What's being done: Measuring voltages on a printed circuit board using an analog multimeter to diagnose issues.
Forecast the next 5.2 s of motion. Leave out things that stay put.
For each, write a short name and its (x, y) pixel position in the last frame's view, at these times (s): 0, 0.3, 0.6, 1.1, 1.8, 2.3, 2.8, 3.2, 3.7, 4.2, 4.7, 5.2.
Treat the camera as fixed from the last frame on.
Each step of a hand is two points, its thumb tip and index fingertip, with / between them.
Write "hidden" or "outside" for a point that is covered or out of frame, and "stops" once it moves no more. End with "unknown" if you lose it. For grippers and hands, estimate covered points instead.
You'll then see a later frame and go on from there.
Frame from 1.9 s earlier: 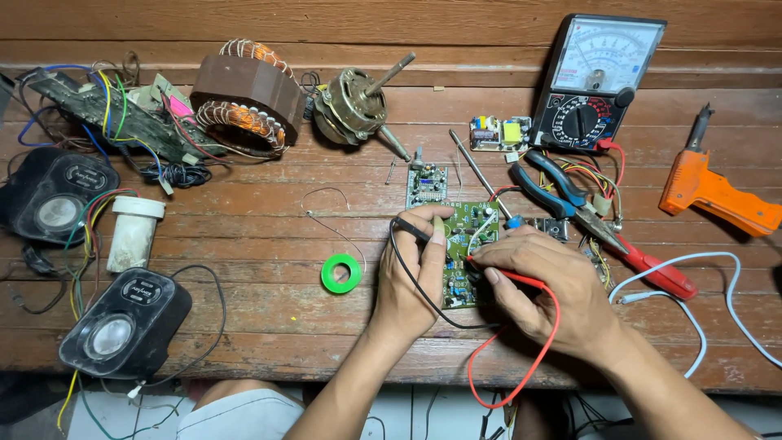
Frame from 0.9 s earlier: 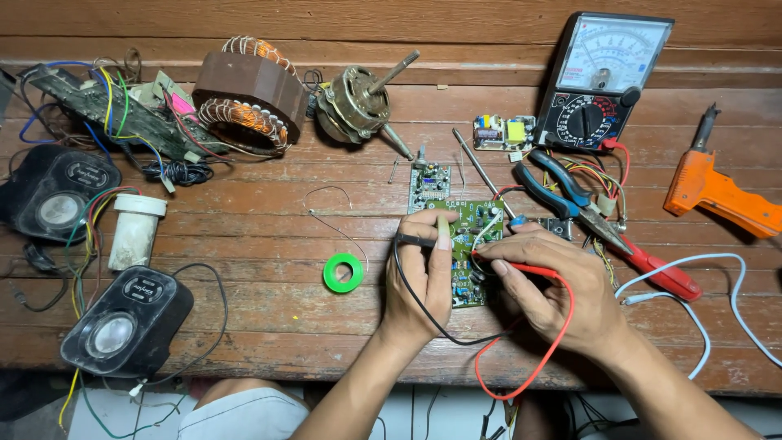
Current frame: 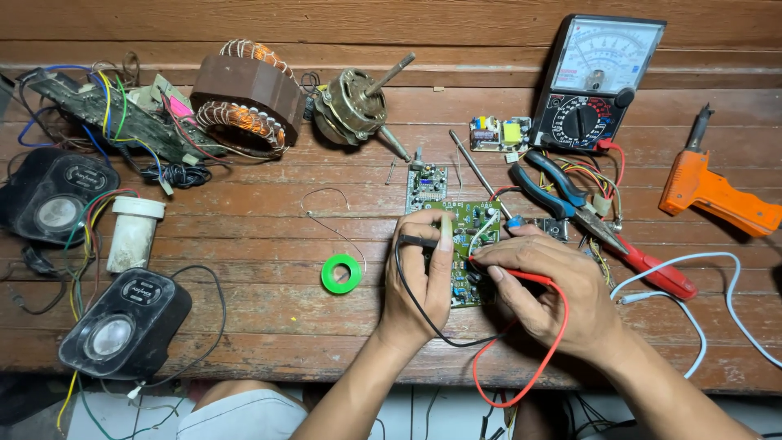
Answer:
black multimeter probe: (422, 242) (422, 242) (422, 242) (423, 242) (423, 242) (424, 242) (424, 242) (424, 241) (418, 258) (418, 264) (415, 255) (438, 242)
red multimeter probe: (519, 274) (519, 273) (520, 273) (519, 276) (518, 278) (517, 279) (519, 279) (516, 279) (507, 297) (512, 321) (526, 342) (586, 322)
left hand: (442, 237)/(442, 238) (442, 239)/(442, 238) (442, 239)/(441, 240) (443, 240)/(443, 241) (448, 236)/(447, 247) (447, 236)/(447, 247) (449, 236)/(448, 246) (446, 235)/(447, 247) (443, 255)/(439, 262) (443, 263)/(440, 268) (441, 253)/(438, 256) (466, 238)/(463, 245)
right hand: (493, 271)/(480, 263) (493, 271)/(479, 262) (493, 271)/(479, 262) (491, 272)/(478, 261) (489, 271)/(478, 266) (490, 271)/(478, 266) (489, 270)/(478, 266) (488, 271)/(475, 265) (485, 293)/(474, 285) (487, 316)/(475, 306) (486, 331)/(478, 323) (533, 304)/(525, 287)

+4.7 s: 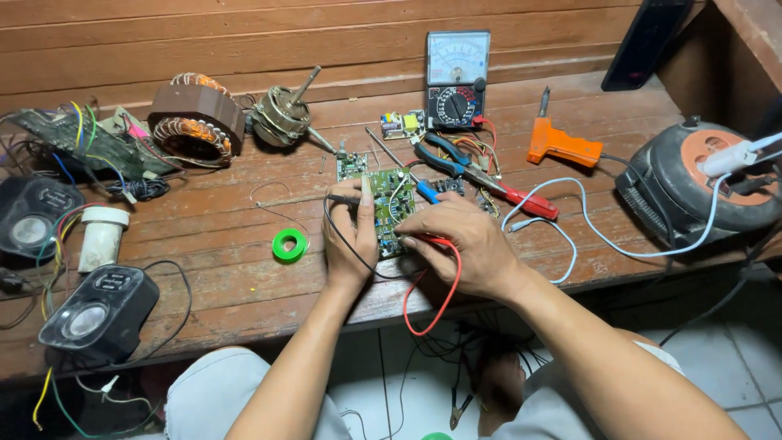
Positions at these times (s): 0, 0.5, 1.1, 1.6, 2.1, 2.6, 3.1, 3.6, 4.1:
large green circuit board: (386, 215) (386, 215) (386, 215) (407, 205) (417, 202) (410, 214) (433, 191) (415, 156) (398, 163)
black multimeter probe: (346, 199) (359, 182) (360, 181) (348, 181) (346, 183) (343, 190) (350, 192) (345, 152) (347, 154)
red multimeter probe: (433, 240) (457, 201) (444, 196) (468, 191) (478, 151) (465, 183) (492, 170) (468, 153) (444, 146)
left hand: (364, 192)/(365, 200) (377, 174)/(379, 184) (377, 176)/(380, 177) (368, 172)/(372, 174) (364, 169)/(372, 173) (361, 180)/(368, 182) (375, 182)/(371, 179) (374, 136)/(364, 126) (373, 140)/(371, 137)
right hand: (403, 237)/(396, 233) (422, 197)/(415, 186) (416, 191)/(406, 184) (438, 181)/(427, 166) (454, 158)/(452, 139) (429, 201)/(435, 175) (459, 178)/(471, 155) (439, 154)/(451, 132) (418, 154)/(424, 131)

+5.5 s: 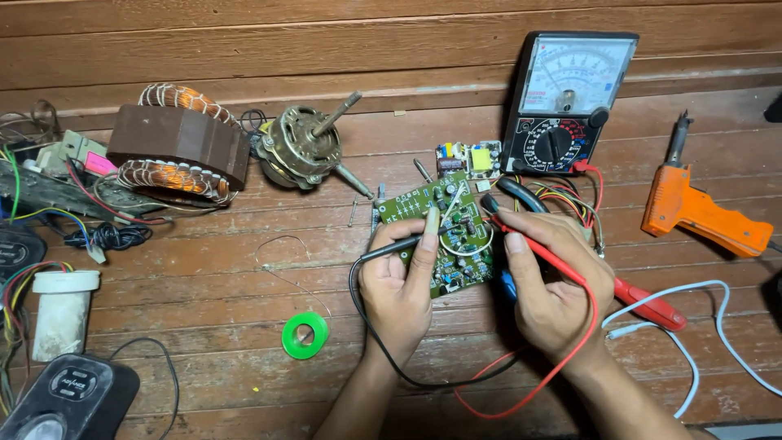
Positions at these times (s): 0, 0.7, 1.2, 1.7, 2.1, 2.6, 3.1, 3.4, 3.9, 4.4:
large green circuit board: (445, 237) (447, 236) (441, 239) (438, 241) (439, 244) (443, 248) (456, 255) (458, 247) (466, 237) (462, 242)
black multimeter probe: (392, 248) (398, 253) (390, 252) (388, 258) (382, 267) (383, 273) (384, 271) (389, 280) (394, 288) (385, 267)
red multimeter probe: (541, 252) (546, 254) (537, 257) (519, 265) (519, 266) (517, 266) (530, 253) (544, 244) (553, 239) (551, 243)
left hand: (431, 233)/(429, 224) (436, 239)/(438, 232) (422, 241)/(423, 230) (419, 245)/(422, 232) (402, 252)/(413, 234) (399, 261)/(414, 237) (403, 264)/(419, 240) (404, 263)/(425, 237) (420, 259)/(424, 246) (416, 249)/(416, 240)
right hand: (509, 232)/(503, 213) (519, 241)/(511, 225) (509, 242)/(497, 232) (490, 252)/(483, 235) (492, 253)/(486, 235) (491, 251)/(479, 232) (504, 251)/(487, 234) (517, 238)/(506, 224) (529, 232)/(519, 215) (527, 236)/(516, 221)

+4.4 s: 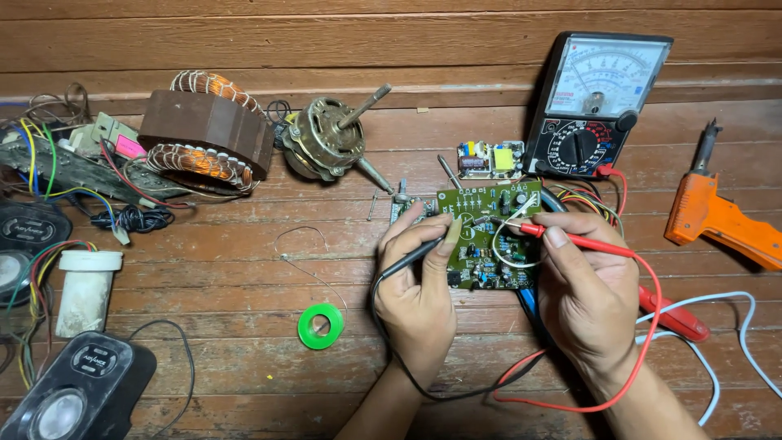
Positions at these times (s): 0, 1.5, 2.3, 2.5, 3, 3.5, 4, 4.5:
black multimeter probe: (411, 257) (427, 265) (434, 275) (437, 275) (438, 276) (436, 275) (435, 274) (430, 270)
red multimeter probe: (578, 241) (562, 262) (579, 263) (577, 263) (576, 266) (575, 266) (573, 267) (591, 262)
left hand: (442, 240)/(443, 232) (455, 245)/(456, 236) (464, 249)/(467, 245) (467, 249)/(469, 248) (467, 250)/(469, 247) (464, 252)/(467, 248) (465, 252)/(465, 247) (459, 248)/(459, 243)
right hand: (553, 233)/(543, 218) (528, 242)/(527, 232) (541, 239)/(533, 230) (536, 239)/(532, 229) (535, 241)/(531, 233) (535, 242)/(529, 234) (533, 244)/(529, 236) (553, 240)/(541, 236)

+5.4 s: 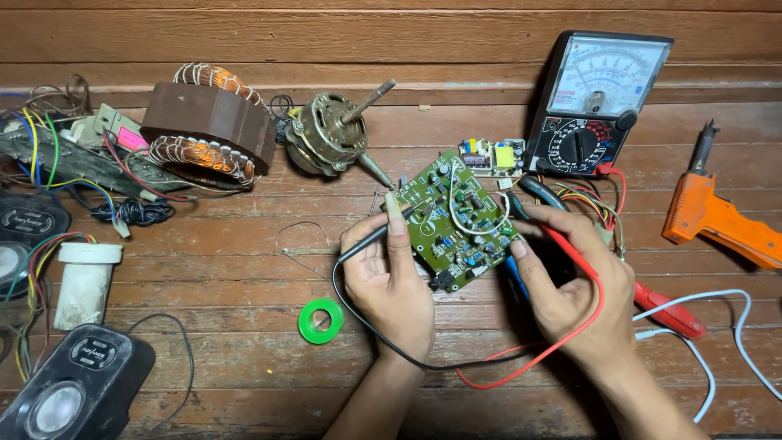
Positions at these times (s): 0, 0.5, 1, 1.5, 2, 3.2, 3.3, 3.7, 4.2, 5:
large green circuit board: (455, 221) (473, 213) (480, 204) (488, 197) (495, 194) (493, 192) (493, 193) (496, 192) (483, 205) (482, 212)
black multimeter probe: (371, 237) (379, 239) (388, 240) (405, 248) (411, 250) (400, 248) (400, 248) (403, 246) (365, 251) (383, 243)
red multimeter probe: (568, 249) (580, 246) (594, 248) (596, 243) (606, 246) (603, 253) (602, 253) (606, 258) (565, 304) (541, 310)
left hand: (392, 225)/(386, 220) (405, 226)/(398, 218) (415, 227)/(409, 222) (438, 235)/(436, 227) (442, 243)/(441, 230) (431, 238)/(432, 228) (433, 238)/(433, 228) (433, 232)/(434, 223) (385, 235)/(384, 224) (414, 229)/(411, 219)
right hand: (522, 246)/(530, 202) (532, 239)/(548, 203) (545, 231)/(566, 199) (551, 228)/(574, 197) (559, 227)/(587, 197) (557, 227)/(584, 201) (555, 227)/(583, 200) (558, 229)/(586, 204) (548, 259)/(535, 258) (539, 290)/(517, 267)

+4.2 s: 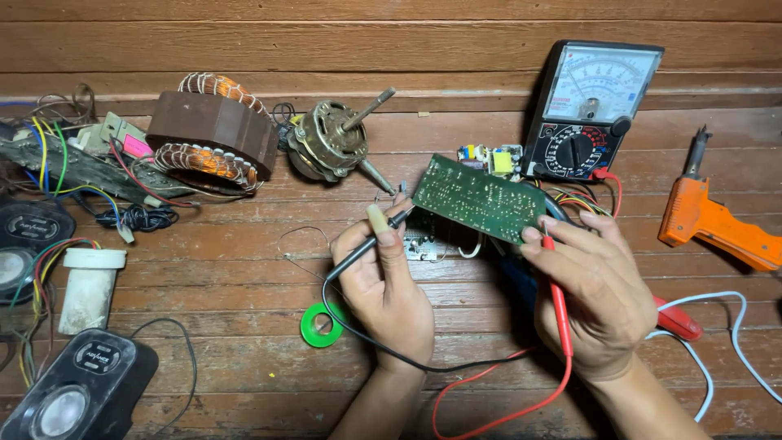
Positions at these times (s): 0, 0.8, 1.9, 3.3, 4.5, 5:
large green circuit board: (479, 202) (477, 208) (475, 207) (482, 219) (472, 228) (471, 228)
black multimeter probe: (364, 247) (381, 239) (378, 247) (396, 245) (428, 249) (428, 250)
red multimeter probe: (558, 297) (536, 304) (580, 241) (594, 245) (566, 253) (565, 253)
left hand: (383, 231)/(382, 221) (412, 225)/(409, 216) (409, 234)/(407, 228) (425, 235)/(430, 228) (462, 238)/(464, 232) (461, 237)/(464, 232)
right hand: (542, 254)/(530, 253) (533, 284)/(512, 262) (550, 235)/(538, 221) (563, 233)/(551, 223) (537, 242)/(532, 230) (534, 242)/(530, 228)

